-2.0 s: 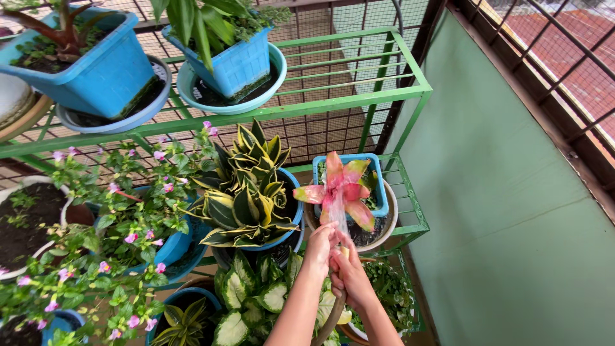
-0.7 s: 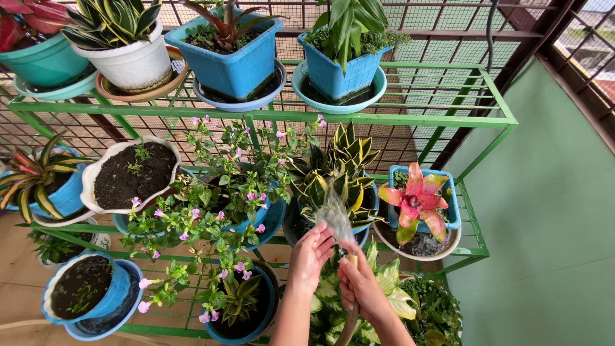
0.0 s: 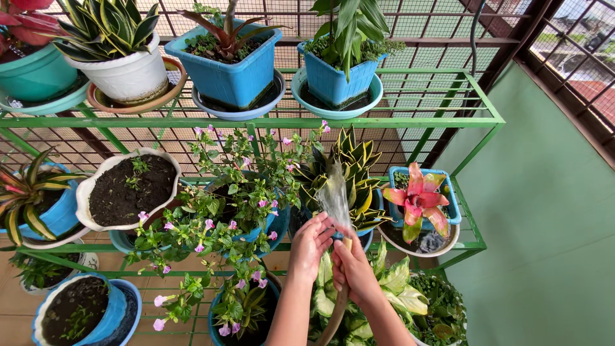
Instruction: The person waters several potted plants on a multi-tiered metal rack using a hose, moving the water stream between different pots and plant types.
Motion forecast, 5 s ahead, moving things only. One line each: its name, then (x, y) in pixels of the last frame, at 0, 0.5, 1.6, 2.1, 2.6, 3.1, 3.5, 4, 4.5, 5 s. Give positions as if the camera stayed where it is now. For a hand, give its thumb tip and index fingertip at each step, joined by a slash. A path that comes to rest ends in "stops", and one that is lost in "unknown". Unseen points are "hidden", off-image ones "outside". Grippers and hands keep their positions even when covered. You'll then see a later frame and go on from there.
beige garden hose: (341, 298) (335, 292) (356, 325) (339, 321) (288, 324) (265, 323) (259, 314) (274, 250) (295, 251) (271, 268)
left hand: (316, 223)/(325, 214) (303, 224)/(312, 215) (316, 249)/(324, 242) (302, 248)/(308, 239) (241, 233)/(248, 223) (214, 224)/(222, 222) (210, 222)/(220, 214) (257, 200)/(266, 195) (279, 196)/(290, 193) (246, 169)/(256, 163)
right hand: (338, 245)/(336, 229) (331, 236)/(331, 220) (352, 274)/(351, 261) (332, 266)/(330, 249) (258, 283)/(253, 263) (230, 284)/(226, 268) (229, 275)/(223, 260) (261, 256)/(259, 239) (283, 253)/(284, 238) (252, 226)/(247, 213)

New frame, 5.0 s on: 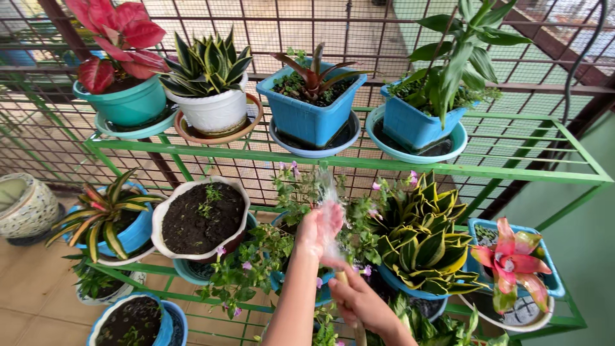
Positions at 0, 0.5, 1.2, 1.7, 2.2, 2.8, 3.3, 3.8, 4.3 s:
beige garden hose: (358, 331) (301, 325) (357, 342) outside outside outside outside outside outside
left hand: (323, 209)/(333, 204) (269, 253)/(274, 249) (326, 273)/(333, 269) (337, 289)/(338, 278) (350, 316)/(347, 307) (345, 326)/(345, 316) (346, 332)/(346, 321) (345, 336)/(347, 325) outside/(335, 339)
right hand: (338, 278)/(329, 261) (291, 329)/(279, 312) outside/(340, 323) outside/(343, 327) outside/(360, 333) (359, 342)/(351, 328) (361, 341)/(352, 325) outside/(353, 327) outside

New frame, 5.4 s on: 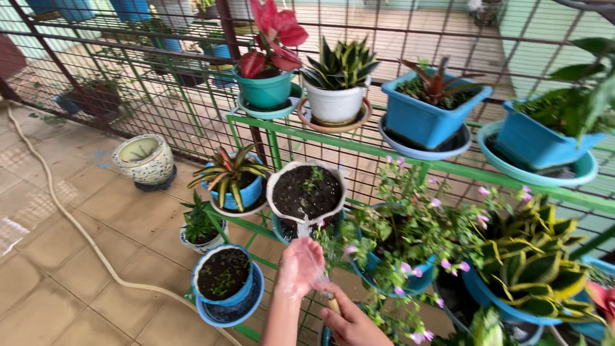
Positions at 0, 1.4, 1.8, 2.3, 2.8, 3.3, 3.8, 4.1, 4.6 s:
beige garden hose: (333, 307) (248, 125) (300, 130) (307, 133) (308, 135) (307, 138) (305, 144) stops
left hand: (303, 236)/(309, 243) (275, 70)/(289, 71) (311, 83)/(318, 88) (307, 92)/(316, 95) (306, 97)/(315, 101) (304, 99)/(313, 103) (299, 99)/(310, 101) (297, 102)/(305, 104) (296, 101)/(305, 104)
right hand: (322, 311)/(316, 287) (253, 82)/(258, 73) (306, 82)/(306, 78) (308, 89)/(307, 88) (306, 92)/(304, 91) (306, 95)/(304, 93) (305, 98)/(300, 97) stops

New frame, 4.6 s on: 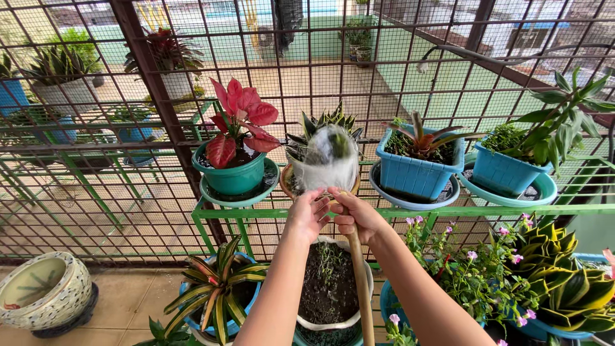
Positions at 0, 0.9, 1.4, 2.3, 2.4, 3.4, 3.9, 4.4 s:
beige garden hose: (355, 245) (352, 260) (357, 261) (454, 278) (454, 278) (450, 264) (456, 266) (452, 272)
left hand: (316, 191)/(323, 190) (317, 191)/(327, 195) (319, 190)/(329, 187) (425, 192)/(430, 189) (423, 194)/(429, 190) (416, 190)/(421, 194) (418, 192)/(423, 192) (414, 197)/(419, 195)
right hand: (337, 192)/(331, 192) (336, 207)/(328, 202) (341, 207)/(338, 208) (442, 226)/(433, 217) (442, 224)/(435, 218) (437, 206)/(427, 202) (446, 209)/(438, 207) (440, 215)/(428, 209)

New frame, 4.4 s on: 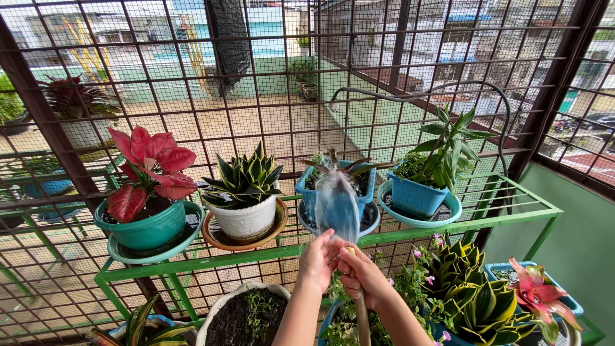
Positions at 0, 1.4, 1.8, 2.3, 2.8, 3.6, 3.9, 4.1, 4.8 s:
beige garden hose: (360, 309) (413, 284) (448, 341) (444, 338) (447, 342) (439, 335) (438, 314) (433, 320) outside
left hand: (325, 233)/(333, 230) (371, 241)/(379, 237) (414, 245)/(421, 242) (407, 243)/(415, 240) (414, 241)/(422, 238) (408, 238)/(415, 234) (402, 237)/(411, 233) (397, 242)/(405, 238) (397, 254)/(404, 251)
right hand: (344, 250)/(336, 245) (403, 279)/(396, 270) (438, 276)/(429, 270) (439, 272)/(430, 266) (439, 275)/(432, 268) (432, 269)/(425, 265) (434, 247)/(426, 243) (425, 253)/(417, 249) (418, 289)/(409, 286)

